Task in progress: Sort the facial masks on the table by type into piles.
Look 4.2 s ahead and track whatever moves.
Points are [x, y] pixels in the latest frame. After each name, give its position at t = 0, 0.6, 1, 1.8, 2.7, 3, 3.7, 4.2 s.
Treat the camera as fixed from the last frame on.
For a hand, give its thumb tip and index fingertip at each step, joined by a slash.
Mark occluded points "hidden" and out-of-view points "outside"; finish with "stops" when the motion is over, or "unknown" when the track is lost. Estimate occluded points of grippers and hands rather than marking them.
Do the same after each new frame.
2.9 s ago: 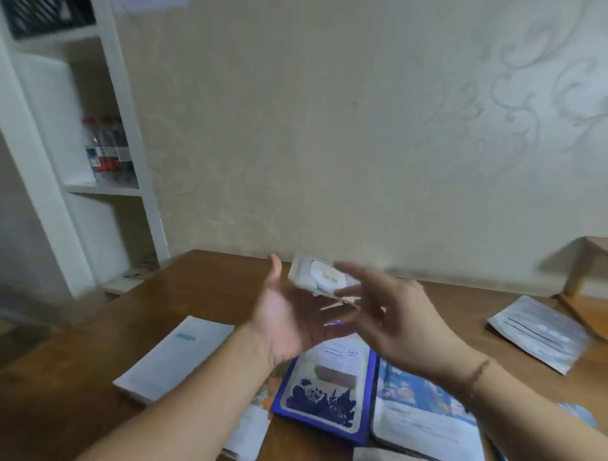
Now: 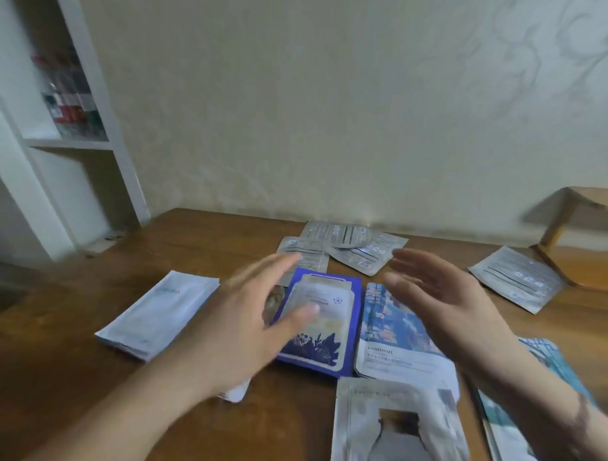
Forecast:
silver bird's-nest mask packet: [304, 257] [304, 257] [269, 211] [397, 440] [373, 402] stops
silver bird's-nest mask packet: [518, 278] [518, 278] [518, 278] [518, 278] [518, 278] [518, 278] [500, 272] [522, 269]
left hand: [339, 308]/[318, 248] [268, 235]/[270, 247] [219, 224]/[251, 237] [395, 427]/[373, 347] outside/[406, 424] [506, 258]/[472, 247] [475, 268]/[477, 266] [527, 314]/[521, 293]
right hand: [375, 274]/[381, 251] [312, 254]/[316, 258] [283, 216]/[282, 212] [416, 382]/[420, 309] [435, 411]/[411, 353] [572, 275]/[561, 279] [535, 287]/[533, 289] [538, 241]/[497, 255]

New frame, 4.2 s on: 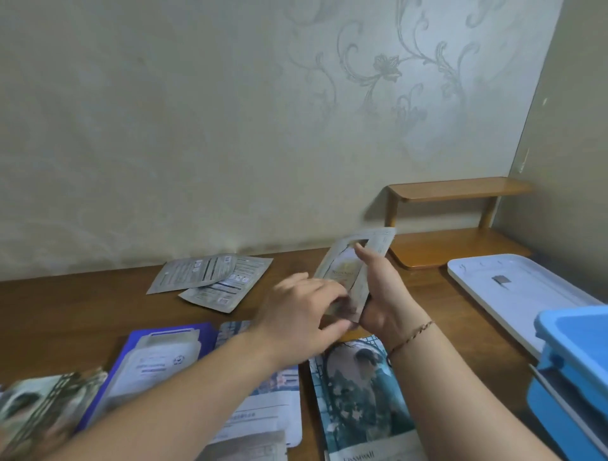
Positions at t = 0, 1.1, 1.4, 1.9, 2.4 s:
silver bird's-nest mask packet: [351, 271] outside outside outside hidden
left hand: [349, 320]/[345, 299] outside/[176, 439] outside/[180, 433] outside/[220, 409] [198, 286]/[191, 268]
right hand: [353, 244]/[331, 262] outside outside outside/[206, 445] [229, 254]/[239, 266]

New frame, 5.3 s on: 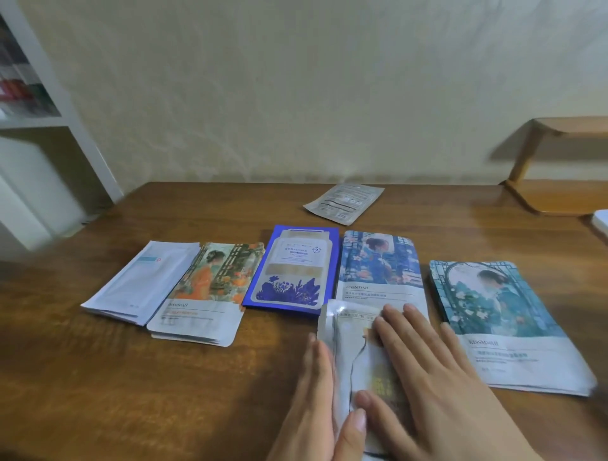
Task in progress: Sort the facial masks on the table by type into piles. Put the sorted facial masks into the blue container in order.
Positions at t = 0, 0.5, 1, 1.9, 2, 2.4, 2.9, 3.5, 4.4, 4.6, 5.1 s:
silver bird's-nest mask packet: [366, 371] [372, 396] [384, 395] [384, 395] [384, 395] [384, 395] [384, 395] hidden hidden hidden hidden
silver bird's-nest mask packet: [344, 202] [344, 202] [344, 202] [352, 212] [353, 196] [355, 223] [383, 372] [379, 391] [314, 371] [302, 365] [302, 365]
left hand: [364, 445]/[280, 327] [339, 352]/[327, 310] [265, 300]/[274, 290] [345, 192]/[339, 204] [360, 169]/[357, 186] [331, 195]/[353, 194] [307, 380]/[314, 340] outside/[345, 349] [245, 367]/[260, 348] [324, 285]/[313, 260] outside
right hand: [358, 376]/[373, 328] [362, 369]/[390, 296] [439, 302]/[457, 258] [360, 198]/[365, 200] [359, 167]/[357, 181] [404, 184]/[405, 164] [440, 357]/[425, 301] [379, 366]/[376, 291] [370, 400]/[361, 353] [513, 391]/[498, 296] outside

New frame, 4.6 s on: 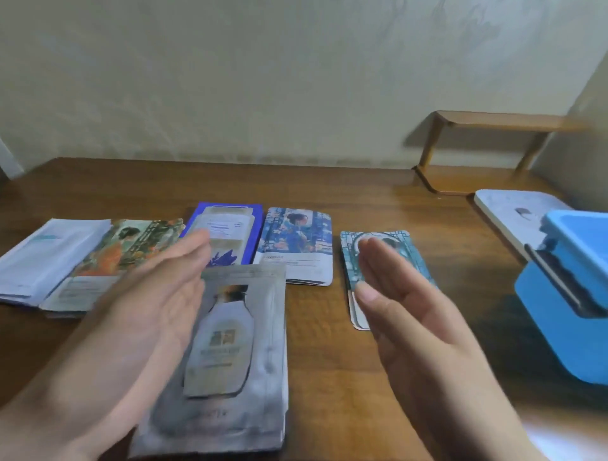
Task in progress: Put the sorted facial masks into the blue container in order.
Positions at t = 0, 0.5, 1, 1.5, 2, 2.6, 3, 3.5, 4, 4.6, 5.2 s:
blue plastic container: [570, 290] [570, 290] outside outside [306, 111] [269, 142] stops
stack of teal illustrated masks: [385, 276] [385, 276] [385, 276] [385, 276] [385, 276] [385, 276] [385, 276] [377, 304] [390, 290] [397, 254] [333, 163]
left hand: [209, 240]/[211, 223] [594, 197]/[566, 197] outside/[528, 238] [554, 207]/[509, 168] [239, 101]/[234, 107] [191, 118]/[178, 131] [363, 210]/[355, 208] [377, 257]/[349, 258] [399, 252]/[366, 249] [397, 223]/[398, 215] [298, 116]/[284, 125]
right hand: [351, 311]/[360, 244] outside outside outside [371, 109]/[360, 109] [355, 129]/[358, 134] [438, 251]/[433, 255] [428, 282]/[425, 293] [426, 279]/[421, 263] [414, 245]/[405, 232] [365, 125]/[349, 135]

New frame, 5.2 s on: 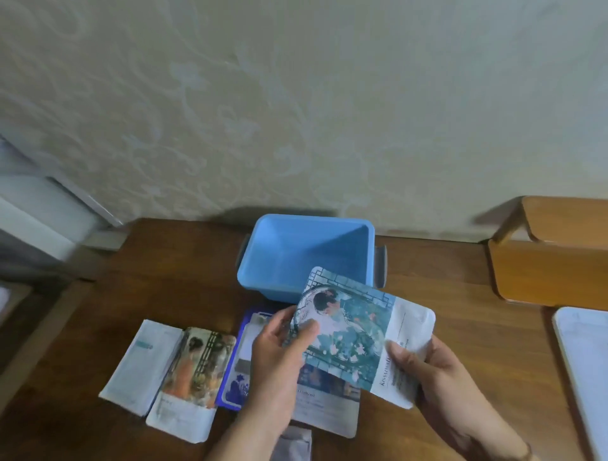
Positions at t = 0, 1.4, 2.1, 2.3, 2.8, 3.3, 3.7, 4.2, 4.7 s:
stack of teal illustrated masks: [361, 335] [296, 271] [301, 269] stops
stack of blue illustrated masks: [328, 399] [328, 399] [328, 399] [328, 399] [328, 399] [328, 399] [328, 399] [328, 399] [331, 377]
left hand: [319, 326]/[310, 310] [265, 284]/[254, 248] [283, 341]/[286, 330] [322, 376]/[325, 356] [317, 363]/[318, 343] [240, 249]/[243, 241] [248, 256]/[246, 239] [315, 364]/[326, 355] [323, 371]/[331, 357]
right hand: [389, 344]/[378, 322] [308, 286]/[292, 259] [346, 273]/[343, 265] [359, 385]/[372, 373] [356, 368]/[361, 364] [328, 236]/[339, 248] [322, 246]/[325, 257] [373, 372]/[374, 369] [346, 368]/[346, 362]

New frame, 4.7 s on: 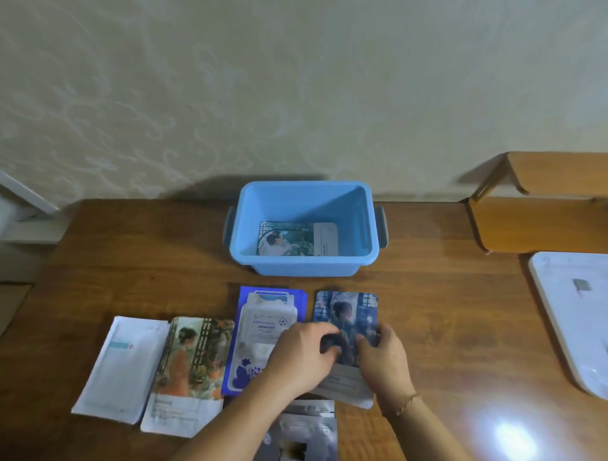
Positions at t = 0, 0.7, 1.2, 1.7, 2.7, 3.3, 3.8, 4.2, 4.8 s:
blue plastic container: [305, 228] [305, 228] [305, 228] [325, 233] [490, 360] [453, 345] [443, 342] [438, 332] [438, 332]
stack of blue illustrated masks: [344, 347] [377, 323] [375, 258] [475, 278] [527, 373] [422, 352] stops
stack of purple-bordered masks: [262, 337] [262, 337] [262, 337] [262, 337] [262, 337] [262, 337] [262, 337] [262, 337] [288, 340]
left hand: [339, 342]/[344, 327] [372, 322]/[370, 315] [373, 261]/[372, 252] [349, 275]/[349, 268] [469, 344]/[446, 319] [385, 342]/[377, 313] [376, 339]/[373, 310] [335, 342]/[334, 318] [242, 361]/[236, 335]
right hand: [358, 336]/[357, 330] [408, 333]/[404, 318] [394, 290]/[397, 262] [502, 302]/[501, 269] [586, 386]/[555, 351] [447, 355]/[453, 351] [445, 362]/[452, 358] [487, 346]/[490, 346] [279, 366]/[281, 362]

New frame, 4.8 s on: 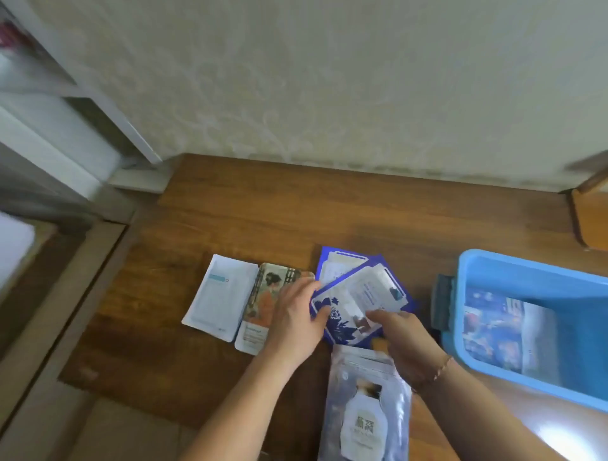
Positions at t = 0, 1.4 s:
stack of purple-bordered masks: [361, 299] [364, 251]
left hand: [326, 306]/[321, 283] [287, 365]/[280, 332]
right hand: [361, 316]/[360, 314] [367, 247]/[381, 241]

